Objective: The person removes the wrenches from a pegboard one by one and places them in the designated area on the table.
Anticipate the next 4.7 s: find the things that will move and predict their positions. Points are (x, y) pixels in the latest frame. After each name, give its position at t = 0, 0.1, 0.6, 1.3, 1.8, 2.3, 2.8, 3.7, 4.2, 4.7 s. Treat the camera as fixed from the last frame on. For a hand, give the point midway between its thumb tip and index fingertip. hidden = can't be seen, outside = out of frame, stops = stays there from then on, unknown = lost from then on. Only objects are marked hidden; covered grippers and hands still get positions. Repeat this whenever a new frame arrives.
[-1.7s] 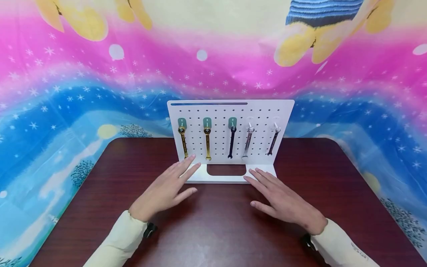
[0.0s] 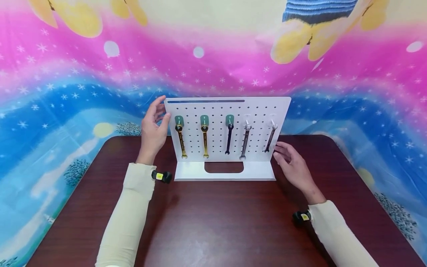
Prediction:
small silver wrench: (271, 139) (271, 139) (271, 139) (269, 142) (271, 144) (273, 145) (278, 144) (290, 153) (284, 163) (279, 167)
right hand: (278, 148) (277, 147) (273, 144) (270, 148) (273, 146) (275, 147) (280, 145) (291, 154) (287, 164) (282, 168)

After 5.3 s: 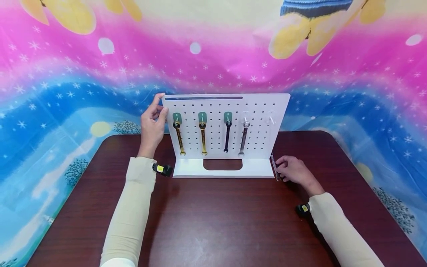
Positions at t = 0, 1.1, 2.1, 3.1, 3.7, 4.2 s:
large silver wrench: (244, 139) (244, 139) (244, 142) (247, 151) (252, 148) (263, 157)
right hand: (279, 167) (259, 147) (244, 148) (250, 148) (254, 145) (265, 154)

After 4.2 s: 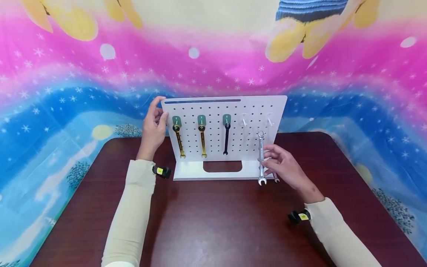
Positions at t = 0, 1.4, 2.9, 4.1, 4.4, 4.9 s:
large silver wrench: (262, 158) (286, 172) (284, 168) stops
right hand: (263, 155) (287, 169) (284, 165) (250, 154) (241, 151) (231, 147)

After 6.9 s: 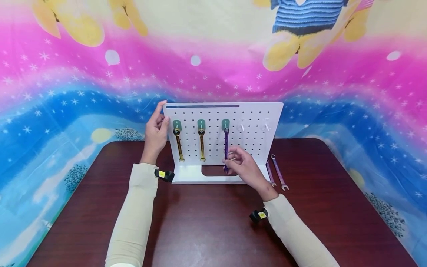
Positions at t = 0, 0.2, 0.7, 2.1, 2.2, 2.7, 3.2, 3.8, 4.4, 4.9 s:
dark purple wrench: (226, 150) (226, 150) (226, 152) (248, 154) (252, 156) (275, 165) (287, 168) (288, 171) stops
right hand: (227, 157) (227, 157) (226, 158) (249, 162) (254, 164) (277, 171) (290, 172) stops

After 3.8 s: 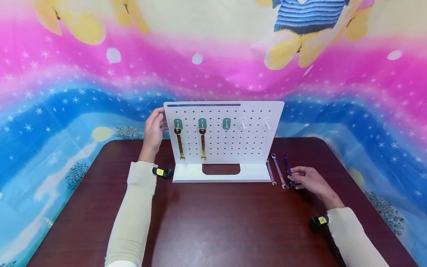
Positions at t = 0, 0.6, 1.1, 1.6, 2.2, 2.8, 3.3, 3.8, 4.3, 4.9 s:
right hand: (292, 174) (291, 174) (291, 174) (291, 174) (290, 172) (266, 165) (230, 158) (210, 151) (203, 154) (203, 153)

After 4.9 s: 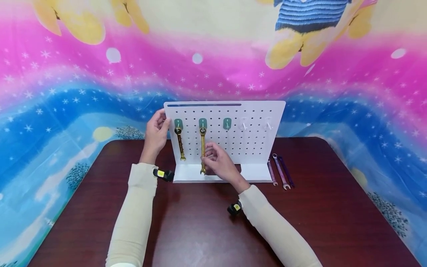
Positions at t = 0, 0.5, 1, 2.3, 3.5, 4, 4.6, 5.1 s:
gold ratchet wrench: (203, 151) (204, 153) (204, 154) (226, 164) (275, 177) (291, 175) (301, 172) (300, 172)
right hand: (204, 154) (205, 152) (204, 152) (226, 162) (276, 173) (292, 172) (301, 168) (301, 170)

